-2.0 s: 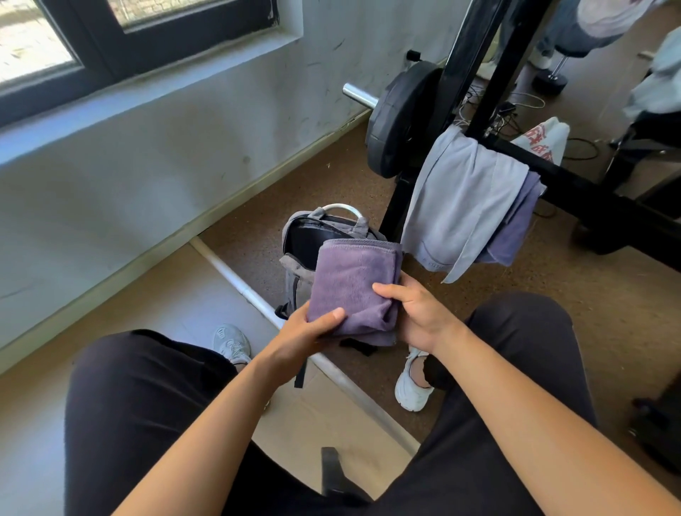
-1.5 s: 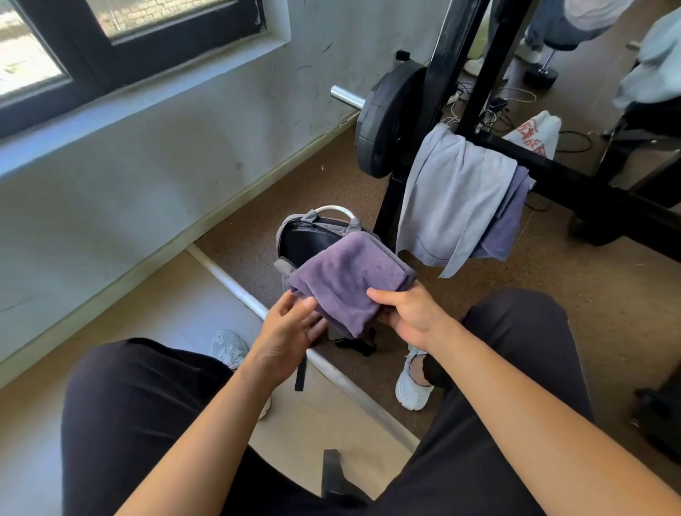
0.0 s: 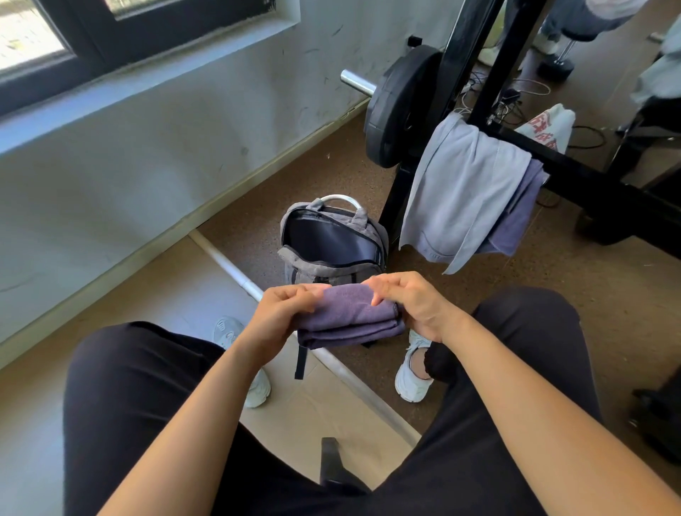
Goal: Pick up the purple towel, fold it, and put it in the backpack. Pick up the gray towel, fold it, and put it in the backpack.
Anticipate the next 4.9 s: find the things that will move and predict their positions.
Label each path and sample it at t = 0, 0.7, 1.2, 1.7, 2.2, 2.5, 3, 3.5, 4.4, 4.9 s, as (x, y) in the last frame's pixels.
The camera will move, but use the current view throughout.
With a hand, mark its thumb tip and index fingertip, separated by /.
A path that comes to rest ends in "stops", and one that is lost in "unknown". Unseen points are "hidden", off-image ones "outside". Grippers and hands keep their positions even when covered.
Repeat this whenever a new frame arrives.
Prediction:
purple towel: (349, 315) (350, 307) (348, 228) (321, 253) (330, 290) (327, 284) (341, 275) stops
gray towel: (461, 191) (461, 191) (461, 191) (461, 191) (461, 191) (461, 191) (461, 191) (461, 191) (443, 197) (440, 174)
purple towel: (516, 211) (516, 211) (516, 211) (516, 211) (516, 211) (516, 211) (516, 211) (516, 211) (516, 211) (509, 194)
left hand: (323, 299)/(313, 313) (339, 315)/(333, 290) (317, 248)/(316, 215) (309, 275)/(310, 216) (315, 279)/(317, 225) (315, 277)/(318, 222) (327, 248)/(327, 222) (385, 232)/(390, 228) (483, 166)/(478, 170) (455, 161)/(451, 172)
right hand: (368, 285)/(375, 306) (365, 324)/(358, 303) (360, 235)/(356, 227) (337, 258)/(335, 250) (340, 304)/(342, 279) (336, 295)/(336, 272) (357, 231)/(352, 221) (495, 195)/(500, 201) (484, 165)/(478, 155) (472, 179)/(491, 154)

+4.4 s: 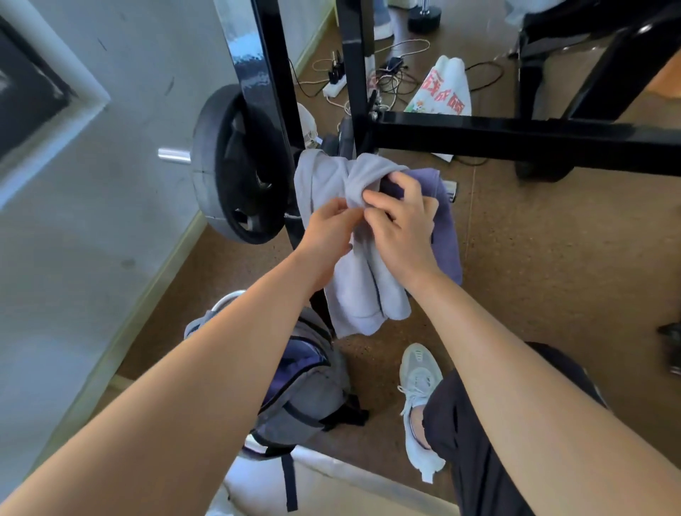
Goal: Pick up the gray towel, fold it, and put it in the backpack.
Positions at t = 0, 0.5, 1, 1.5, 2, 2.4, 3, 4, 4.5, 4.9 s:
gray towel: (353, 243) (333, 223) (280, 444) (290, 382) (282, 462) outside outside (310, 470) (281, 435) (273, 452)
purple towel: (438, 221) (421, 221) (383, 218) (372, 226) (384, 227) stops
left hand: (368, 211)/(365, 217) (324, 231)/(329, 240) (264, 406)/(271, 406) (259, 366)/(269, 374) (239, 514)/outside outside outside outside outside outside
right hand: (369, 209)/(358, 196) (365, 229)/(373, 186) (361, 218)/(369, 177) (354, 198)/(377, 171) (264, 506)/(205, 440) outside outside (333, 447)/(343, 459) (356, 387)/(373, 406) (359, 389)/(379, 404)

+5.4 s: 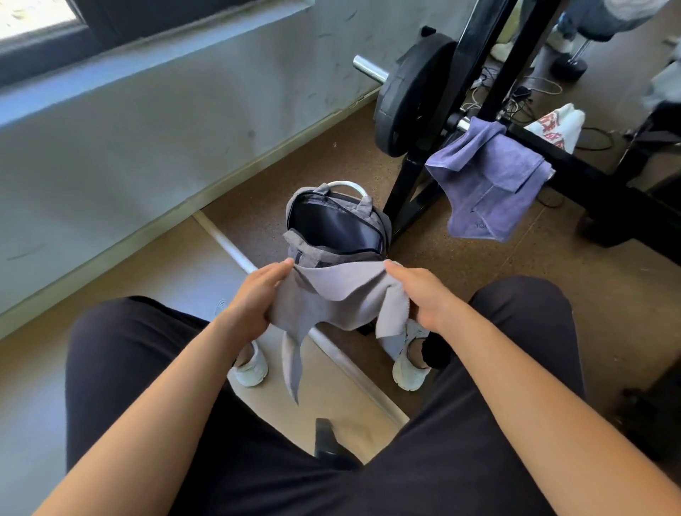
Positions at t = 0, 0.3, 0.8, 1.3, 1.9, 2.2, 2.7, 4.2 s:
gray towel: (336, 298) (339, 318) (334, 320) (330, 330) (337, 328) (327, 331) (349, 324) (336, 275)
left hand: (294, 260)/(302, 275) (349, 290)/(350, 283) (337, 284)/(344, 279) (343, 284)/(341, 281) (345, 291)/(348, 283) (341, 291)/(345, 284) (345, 312)/(344, 291) (253, 244)/(266, 246)
right hand: (383, 263)/(380, 276) (348, 285)/(338, 278) (345, 292)/(337, 270) (351, 284)/(352, 283) (348, 281)/(354, 280) (341, 312)/(330, 283) (356, 284)/(345, 284) (426, 245)/(416, 239)

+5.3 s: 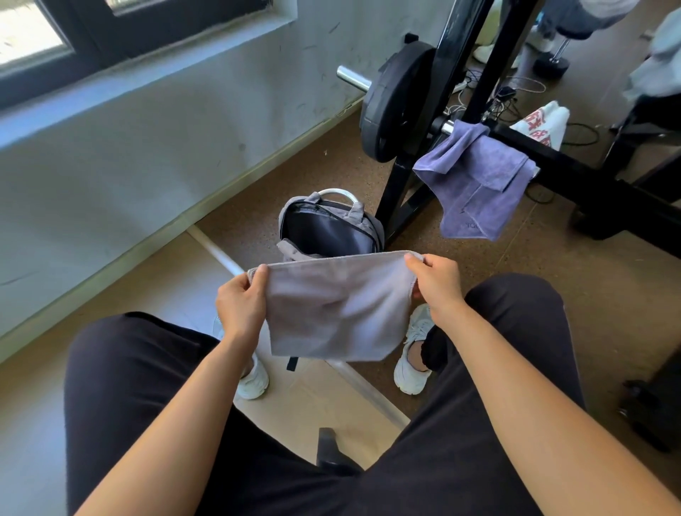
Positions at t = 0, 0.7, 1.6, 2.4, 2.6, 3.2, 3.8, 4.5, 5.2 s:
gray towel: (336, 305) (342, 301) (335, 332) (354, 307) (355, 301) (363, 301) (370, 297) (385, 290) (384, 297)
left hand: (264, 264)/(253, 295) (337, 301)/(335, 305) (331, 318)/(339, 309) (327, 313)/(338, 306) (319, 325)/(332, 317) (313, 344)/(326, 332) (298, 345)/(319, 331) (321, 341)/(342, 325) (345, 335)/(342, 335)
right hand: (409, 259)/(421, 279) (341, 290)/(353, 304) (342, 306)/(330, 292) (367, 272)/(365, 270) (372, 266)/(370, 265) (408, 258)/(400, 260) (418, 247)/(411, 243) (443, 235)/(439, 229) (441, 235)/(439, 237)

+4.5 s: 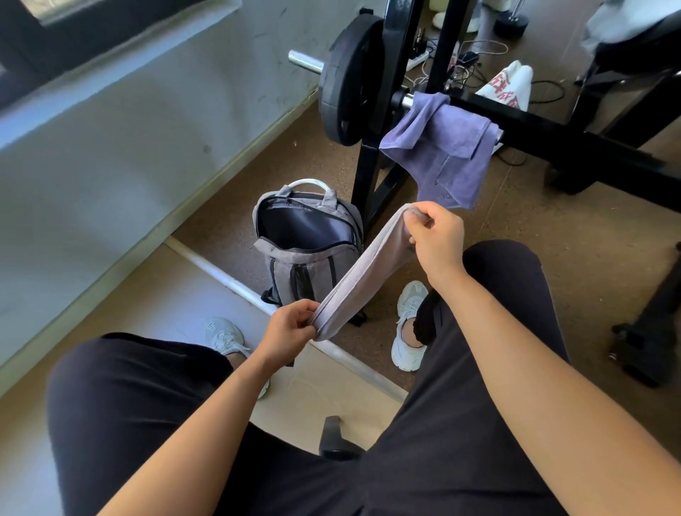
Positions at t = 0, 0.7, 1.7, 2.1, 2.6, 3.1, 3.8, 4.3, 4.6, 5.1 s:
gray towel: (364, 275) (363, 282) (338, 270) (326, 294) (315, 307) (321, 290) (319, 271) (333, 301) (340, 292) (342, 290)
left hand: (308, 334)/(326, 315) (329, 325)/(326, 325) (274, 267)/(271, 277) (270, 267)/(271, 287) (308, 280)/(299, 296) (286, 272)/(297, 271) (317, 297)/(302, 265) (304, 324)/(315, 271) (309, 309)/(333, 268) (331, 301)/(335, 286)
right hand: (412, 211)/(408, 206) (411, 211)/(410, 214) (407, 219)/(410, 227) (372, 238)/(378, 246) (313, 288)/(319, 283) (336, 276)/(331, 261) (339, 258)/(333, 253) (343, 282)/(339, 278) (358, 261)/(342, 268) (358, 285)/(338, 266)

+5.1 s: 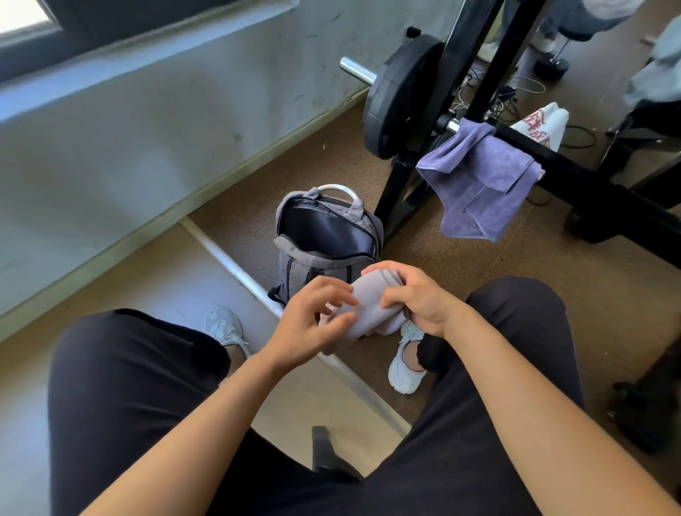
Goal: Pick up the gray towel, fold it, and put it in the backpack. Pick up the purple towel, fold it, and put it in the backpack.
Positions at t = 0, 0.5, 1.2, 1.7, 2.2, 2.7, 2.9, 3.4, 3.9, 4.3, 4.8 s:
gray towel: (367, 305) (358, 305) (341, 242) (316, 213) (314, 270) (316, 281) (313, 278) (313, 289) (321, 268) (321, 268) hidden
left hand: (355, 315)/(359, 299) (349, 338)/(348, 315) (315, 258)/(321, 222) (301, 249)/(304, 193) (300, 272)/(307, 206) (302, 271)/(310, 208) (301, 273)/(309, 208) (299, 274)/(310, 209) (302, 265)/(310, 213) (308, 226)/(310, 221) (377, 242)/(387, 238)
right hand: (383, 303)/(364, 279) (383, 302)/(369, 274) (364, 260)/(357, 247) (333, 231)/(336, 221) (332, 287)/(328, 275) (333, 295)/(326, 284) (328, 295)/(324, 279) (315, 290)/(307, 286) (322, 268)/(321, 261) (352, 220)/(347, 215) (458, 140)/(445, 150)

